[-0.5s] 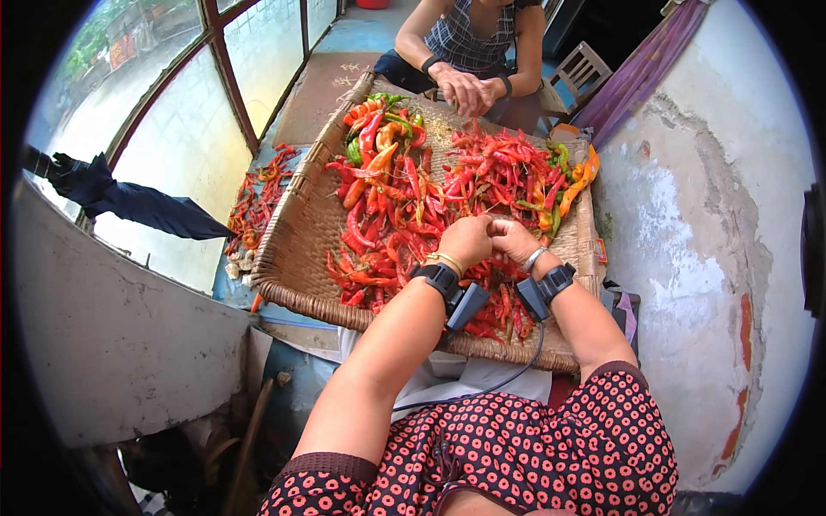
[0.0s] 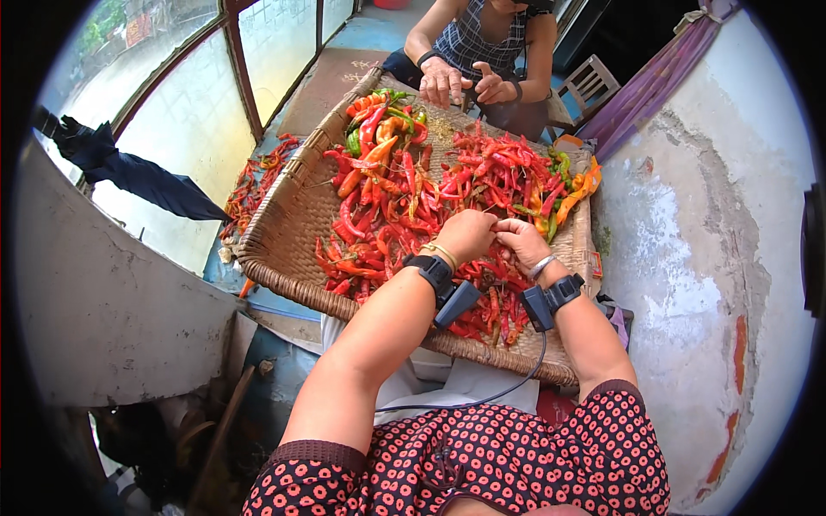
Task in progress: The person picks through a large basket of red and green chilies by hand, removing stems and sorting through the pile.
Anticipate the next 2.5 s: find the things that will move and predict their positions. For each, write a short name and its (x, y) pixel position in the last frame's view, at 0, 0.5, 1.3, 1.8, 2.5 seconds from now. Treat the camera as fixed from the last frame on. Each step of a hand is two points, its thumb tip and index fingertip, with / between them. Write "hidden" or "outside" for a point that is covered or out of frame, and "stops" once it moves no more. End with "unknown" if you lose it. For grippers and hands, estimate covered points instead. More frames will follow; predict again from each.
small red chili: hidden hidden (502, 221) (495, 229) (461, 213)
left hand: (492, 233)/(491, 228) (427, 161)/(399, 133) (496, 238)/(492, 237) (498, 243)/(502, 222) (465, 217)/(464, 202)
right hand: (496, 234)/(491, 229) (505, 224)/(496, 218) (525, 214)/(512, 211) (519, 219)/(507, 218) (495, 276)/(499, 270)

